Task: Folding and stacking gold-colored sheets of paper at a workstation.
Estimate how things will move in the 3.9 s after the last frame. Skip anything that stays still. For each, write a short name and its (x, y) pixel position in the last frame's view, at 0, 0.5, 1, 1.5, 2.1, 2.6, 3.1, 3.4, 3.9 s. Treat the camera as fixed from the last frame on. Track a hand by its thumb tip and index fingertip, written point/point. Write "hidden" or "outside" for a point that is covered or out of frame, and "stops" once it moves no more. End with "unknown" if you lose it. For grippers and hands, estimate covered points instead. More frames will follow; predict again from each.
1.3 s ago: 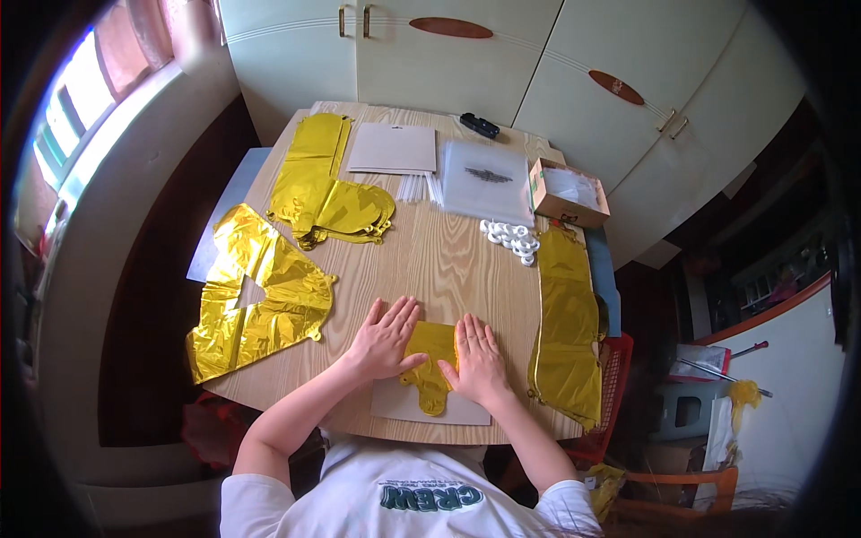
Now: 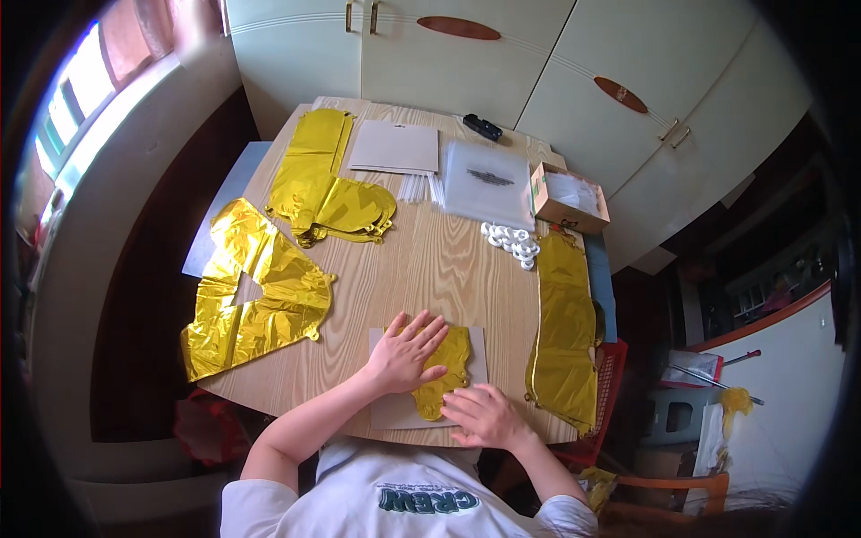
left hand: (445, 369)/(444, 325) (440, 377)/(455, 345) (431, 363)/(446, 334) (431, 354)/(445, 338) (433, 346)/(447, 341) (436, 346)/(450, 336) (440, 348)/(448, 332) (439, 351)/(448, 333) (417, 370)/(450, 345)
right hand: (454, 432)/(446, 406) (457, 424)/(450, 411) (432, 400)/(437, 361) (434, 375)/(441, 361) (442, 353)/(445, 353) (441, 348)/(441, 347) (434, 365)/(434, 361) (431, 388)/(434, 378) (420, 429)/(428, 389)

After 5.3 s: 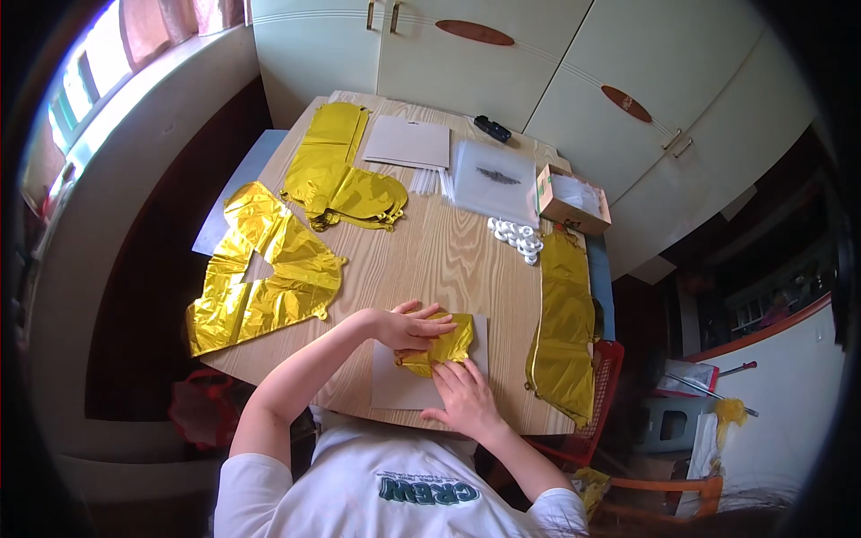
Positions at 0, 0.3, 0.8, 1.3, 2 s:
left hand: (423, 352)/(453, 331) (421, 351)/(450, 340) (420, 369)/(446, 354) (417, 367)/(446, 353) (415, 374)/(442, 355)
right hand: (421, 415)/(435, 370) (422, 415)/(434, 374) (421, 414)/(434, 375) (448, 335)/(448, 315) (447, 364)/(454, 324)

